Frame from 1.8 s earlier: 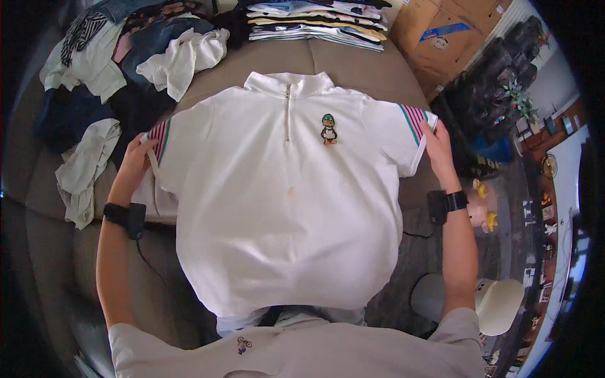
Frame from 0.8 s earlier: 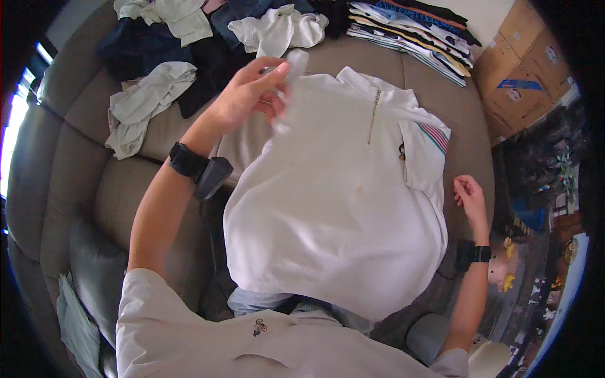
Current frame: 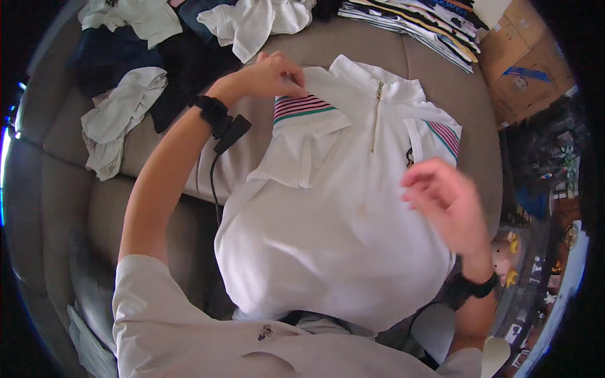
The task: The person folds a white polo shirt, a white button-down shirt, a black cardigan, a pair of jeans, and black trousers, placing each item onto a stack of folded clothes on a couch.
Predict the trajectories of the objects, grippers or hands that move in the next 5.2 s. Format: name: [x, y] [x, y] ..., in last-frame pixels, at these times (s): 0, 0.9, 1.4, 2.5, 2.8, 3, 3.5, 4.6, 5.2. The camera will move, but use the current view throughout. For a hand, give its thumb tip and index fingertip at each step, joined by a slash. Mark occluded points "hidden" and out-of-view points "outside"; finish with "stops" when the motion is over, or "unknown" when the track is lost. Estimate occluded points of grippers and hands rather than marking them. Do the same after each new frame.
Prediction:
white zip polo shirt with striped sleeves: [348, 198] [331, 175] [353, 186] [361, 203] [356, 209] [349, 213] [348, 224] [371, 147] [360, 145]
left hand: [299, 95]/[296, 88] [310, 85]/[305, 75] [327, 118]/[347, 105] [289, 141]/[300, 113] [230, 244]/[222, 228] [235, 254]/[228, 244] [203, 274]/[198, 272] [167, 70]/[237, 61] [246, 63]/[259, 73]
right hand: [409, 195]/[408, 179] [319, 191]/[311, 169] [441, 139]/[434, 122] [446, 194]/[462, 159] [429, 300]/[436, 283] [417, 301]/[425, 280] [426, 318]/[436, 299] [538, 174]/[506, 150] [484, 127]/[465, 122]

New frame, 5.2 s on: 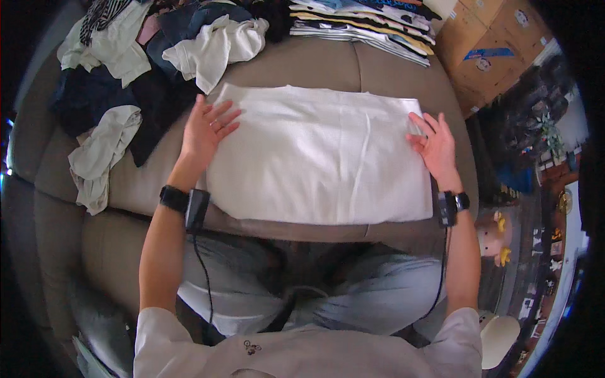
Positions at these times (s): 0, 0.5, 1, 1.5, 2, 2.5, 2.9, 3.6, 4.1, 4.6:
white zip polo shirt with striped sleeves: [320, 156] [322, 154] [321, 158] [314, 164] [316, 174] [315, 186] [319, 173] [346, 81] stops
white button-down shirt: [216, 47] [216, 47] [216, 47] [216, 47] [216, 47] [216, 47] [216, 47] [216, 47] [216, 51] [205, 101]
left hand: [203, 96]/[218, 103] [195, 161]/[191, 153] [209, 174]/[218, 169] [208, 175]/[215, 173] [211, 205]/[214, 199] [222, 236]/[201, 195] [249, 219]/[262, 177] [316, 130]/[306, 91] [211, 90]/[206, 90] [242, 210]/[237, 201]
right hand: [440, 114]/[422, 114] [432, 193]/[445, 170] [437, 185]/[435, 184] [439, 191]/[430, 188] [437, 210]/[432, 201] [421, 234]/[435, 208] [387, 231]/[381, 192] [411, 147]/[405, 111] [417, 153]/[416, 122] [351, 171]/[350, 134]

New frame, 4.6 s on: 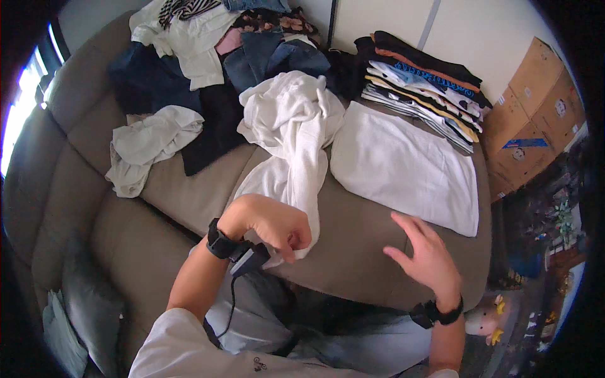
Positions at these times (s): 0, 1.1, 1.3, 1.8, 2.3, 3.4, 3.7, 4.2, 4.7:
white button-down shirt: [288, 146] [254, 147] [274, 151] [267, 147] [265, 150] [314, 211] [350, 203] [382, 183] [377, 202]
left hand: [289, 255]/[286, 245] [173, 119]/[173, 112] [225, 125]/[199, 106] [289, 188]/[287, 178] [298, 163]/[300, 151] [248, 138]/[241, 138] [191, 115]/[199, 123] [273, 98]/[279, 89] [294, 155]/[277, 159]
right hand: [395, 247]/[402, 214] [368, 254]/[370, 242] [366, 259]/[368, 247] [371, 259]/[373, 246] [366, 260]/[367, 244] [457, 254]/[464, 254] [495, 218]/[495, 220] [502, 208]/[500, 206] [469, 202]/[471, 197]

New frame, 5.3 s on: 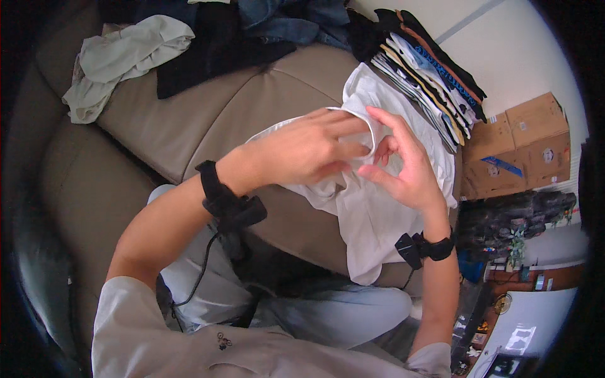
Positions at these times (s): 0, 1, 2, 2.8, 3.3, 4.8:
white button-down shirt: [369, 194] [396, 177] [428, 226] [351, 172] [337, 196] [447, 232]
left hand: [345, 166]/[361, 150] [397, 82]/[385, 73] unknown
right hand: [367, 162]/[374, 114] [495, 178]/[496, 163] [549, 284]/[555, 282] [453, 128]/[454, 131] [425, 140]/[421, 140] unknown

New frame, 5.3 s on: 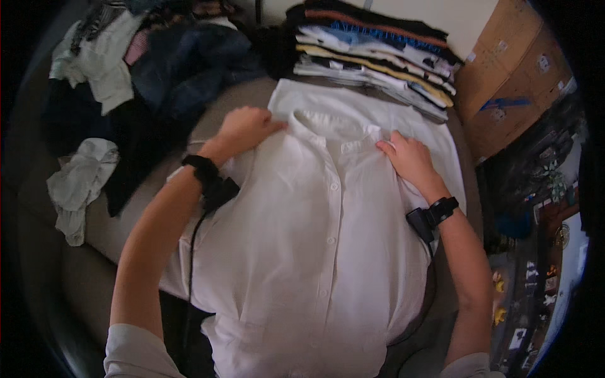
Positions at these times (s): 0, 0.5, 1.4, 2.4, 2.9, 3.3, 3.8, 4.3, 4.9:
white button-down shirt: [317, 246] [313, 257] [311, 257] [314, 256] [308, 265] [310, 270] [307, 280] [303, 307] [309, 206]
left hand: [284, 127]/[263, 129] [233, 147]/[223, 140] [173, 158]/[170, 157] [250, 147]/[262, 133] [167, 288]/[173, 294] [212, 314]/[217, 303] [190, 336]/[192, 324] [143, 341]/[149, 336] [124, 114]/[179, 107]
right hand: [380, 141]/[392, 144] [421, 173]/[427, 157] [450, 199]/[455, 195] [398, 181]/[392, 157] [400, 332]/[399, 325] [392, 335]/[389, 322] [393, 356]/[394, 332] [414, 376]/[421, 370] [492, 167]/[475, 156]

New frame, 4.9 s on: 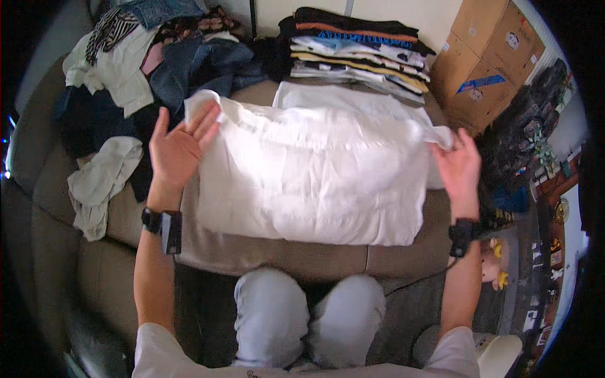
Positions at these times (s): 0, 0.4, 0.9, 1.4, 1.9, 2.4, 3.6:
white button-down shirt: [312, 175] [312, 169] [315, 163] [337, 264] [385, 35] [361, 128] [356, 134]
left hand: [163, 108]/[206, 104] [213, 126]/[219, 125] [239, 206]/[247, 190] [122, 237]/[114, 210] outside [286, 161]/[300, 151] [271, 147]/[274, 145]
right hand: [462, 133]/[447, 126] [409, 156]/[416, 135] [390, 216]/[387, 200] [552, 229]/[542, 213] [529, 60]/[514, 35] [437, 175]/[431, 167] [448, 179]/[444, 174]

